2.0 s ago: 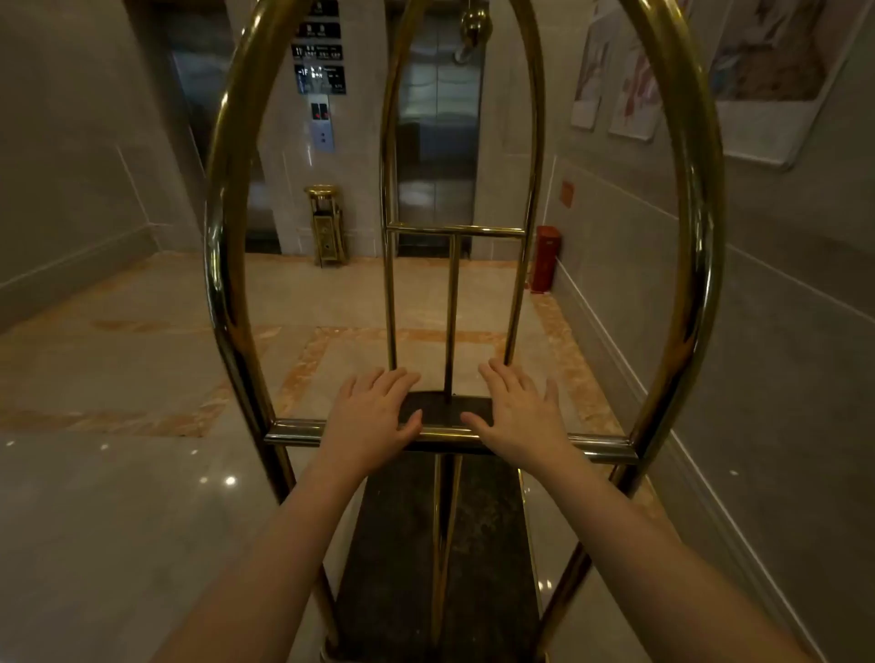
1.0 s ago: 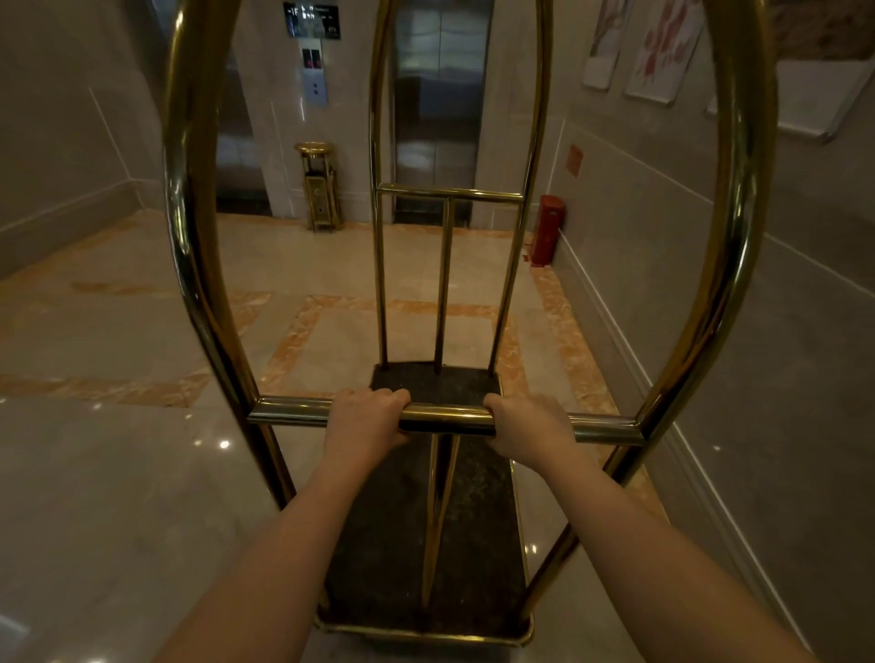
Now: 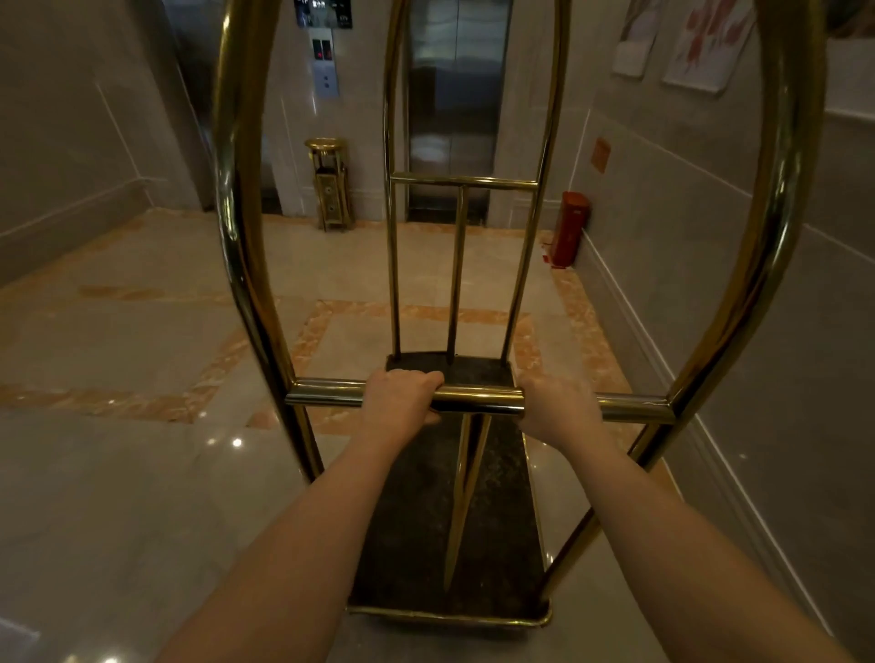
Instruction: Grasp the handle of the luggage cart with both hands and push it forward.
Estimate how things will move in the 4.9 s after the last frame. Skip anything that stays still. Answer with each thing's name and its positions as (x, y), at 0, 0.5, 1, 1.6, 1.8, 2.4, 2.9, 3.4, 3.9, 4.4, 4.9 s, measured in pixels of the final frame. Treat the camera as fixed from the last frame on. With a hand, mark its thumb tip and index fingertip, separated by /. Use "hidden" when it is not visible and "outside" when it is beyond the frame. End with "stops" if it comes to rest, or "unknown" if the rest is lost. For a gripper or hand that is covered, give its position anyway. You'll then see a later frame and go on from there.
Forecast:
brass luggage cart: (477, 399) (473, 336) (472, 280) (472, 239) (472, 228) (472, 199) (471, 184) (471, 168) (471, 158) (470, 149) (469, 145)
left hand: (435, 413)/(435, 394) (438, 349)/(437, 332) (442, 294)/(441, 282) (448, 250)/(448, 241) (449, 239)/(448, 230) (453, 211)/(452, 203) (453, 194)/(453, 187) (456, 176)/(455, 170) (457, 166)/(456, 160) (457, 157)/(457, 152) (456, 152)/(456, 147)
right hand: (516, 409)/(518, 395) (505, 347)/(509, 337) (498, 292)/(502, 282) (492, 250)/(496, 246) (491, 239)/(495, 234) (489, 210)/(491, 205) (486, 195)/(488, 190) (485, 177)/(486, 174) (483, 167)/(486, 164) (482, 158)/(485, 155) (481, 157)/(483, 152)

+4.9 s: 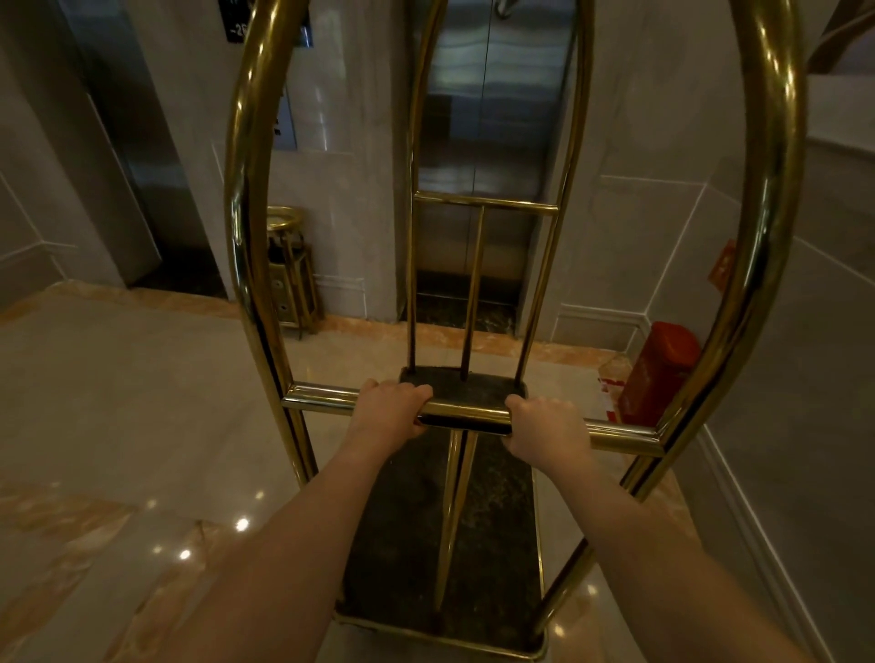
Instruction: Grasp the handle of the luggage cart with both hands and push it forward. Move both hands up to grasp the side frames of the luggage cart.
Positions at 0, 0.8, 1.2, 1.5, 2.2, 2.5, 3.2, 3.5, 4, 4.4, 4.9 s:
brass luggage cart: (465, 416) (473, 335) (473, 337) (472, 344) (472, 349) (471, 348) (470, 326) (470, 327) (471, 325) (471, 315) (473, 316)
left hand: (422, 419)/(424, 402) (439, 339)/(442, 324) (438, 345)/(439, 327) (437, 350)/(438, 332) (444, 355)/(439, 330) (442, 354)/(441, 327) (348, 219)/(323, 203) (335, 214)/(310, 195) stops
right hand: (504, 437)/(512, 422) (502, 348)/(506, 337) (502, 345)/(505, 335) (500, 354)/(505, 344) (506, 358)/(505, 344) (506, 355)/(504, 343) (505, 346)/(503, 333) (506, 347)/(502, 333) (498, 342)/(503, 326) (638, 220)/(653, 201) (649, 236)/(673, 228)

